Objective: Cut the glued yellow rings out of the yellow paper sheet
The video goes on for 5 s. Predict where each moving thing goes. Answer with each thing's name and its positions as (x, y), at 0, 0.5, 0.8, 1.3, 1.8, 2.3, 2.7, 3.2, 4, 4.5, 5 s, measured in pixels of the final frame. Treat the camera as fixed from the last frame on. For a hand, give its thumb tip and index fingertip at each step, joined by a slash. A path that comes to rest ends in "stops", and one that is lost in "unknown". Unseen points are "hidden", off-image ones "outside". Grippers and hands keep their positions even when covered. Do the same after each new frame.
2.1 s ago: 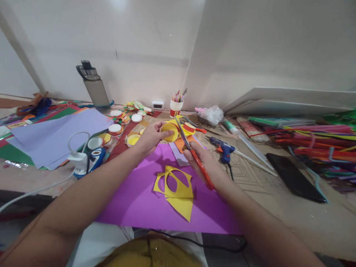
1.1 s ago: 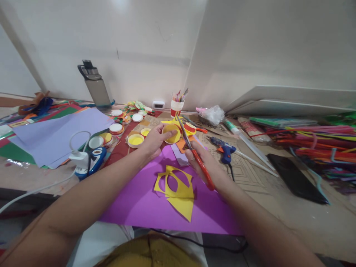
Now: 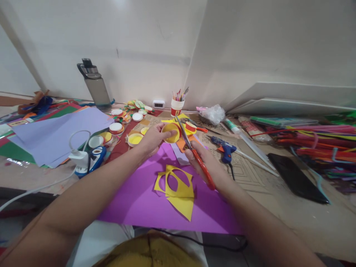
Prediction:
red-handled scissors: (194, 152) (194, 152) (193, 152) (193, 152) (194, 152) (193, 152) (193, 152) (193, 154) (197, 148) (198, 146) (198, 152)
red ring with yellow paper base: (171, 133) (170, 133) (169, 132) (171, 133) (169, 131) (171, 134) (170, 134) (168, 134) (165, 139) (157, 136) (144, 128)
squarish yellow paper offcut with round hole: hidden hidden hidden hidden hidden hidden hidden (176, 142) (177, 149) stops
left hand: (179, 133)/(175, 127) (179, 132)/(176, 127) (178, 130)/(176, 126) (178, 133)/(177, 127) (176, 130)/(175, 126) (179, 134)/(178, 128) (179, 133)/(178, 128) (176, 133)/(174, 131) (169, 138)/(170, 132) (157, 129)/(158, 126) (145, 120)/(145, 120)

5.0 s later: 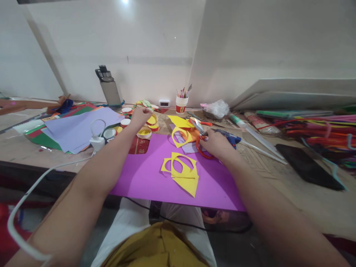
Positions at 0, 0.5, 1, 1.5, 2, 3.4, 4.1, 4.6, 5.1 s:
red-handled scissors: (201, 139) (200, 140) (190, 141) (190, 141) (190, 141) (190, 141) (190, 141) (196, 140) (204, 122)
red ring with yellow paper base: (192, 122) (192, 122) (192, 122) (192, 122) (192, 122) (193, 121) (178, 117) (171, 114) (167, 114)
pointed yellow paper scrap with hole: (185, 174) (185, 174) (185, 174) (184, 190) (180, 226) hidden hidden hidden hidden
small yellow paper scrap with hole: (166, 165) (166, 165) (166, 165) (162, 181) (161, 213) hidden hidden hidden hidden
squarish yellow paper offcut with round hole: (181, 136) (181, 136) (177, 136) (175, 153) (181, 177) hidden hidden hidden hidden
right hand: (201, 139)/(204, 135) (192, 134)/(194, 125) (174, 153)/(170, 143) (172, 177)/(162, 166) (193, 130)/(190, 131) (201, 122)/(197, 124) (183, 121)/(180, 122) (202, 143)/(204, 140) (207, 123)/(209, 114)

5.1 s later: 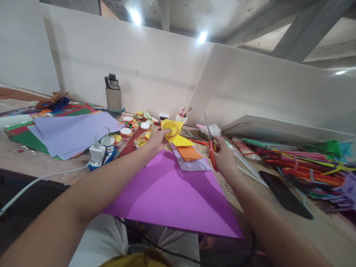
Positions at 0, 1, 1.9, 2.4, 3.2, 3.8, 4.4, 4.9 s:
red-handled scissors: (211, 145) (190, 148) (189, 147) hidden hidden (190, 148) stops
left hand: (172, 130)/(168, 125) (175, 128)/(169, 116) (177, 128)/(172, 119) (180, 129)/(174, 120) (178, 127)/(174, 123) stops
right hand: (207, 145)/(208, 136) (180, 144)/(179, 147) (180, 144)/(179, 145) unknown

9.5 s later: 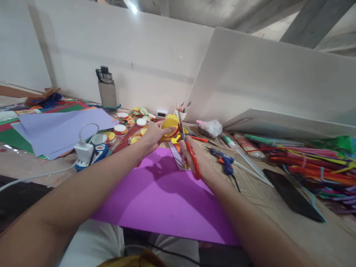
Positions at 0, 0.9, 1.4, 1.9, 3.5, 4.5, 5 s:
left hand: (179, 128)/(174, 124) (177, 130)/(174, 125) (178, 131)/(174, 126) (178, 132)/(172, 128) (173, 128)/(170, 126) stops

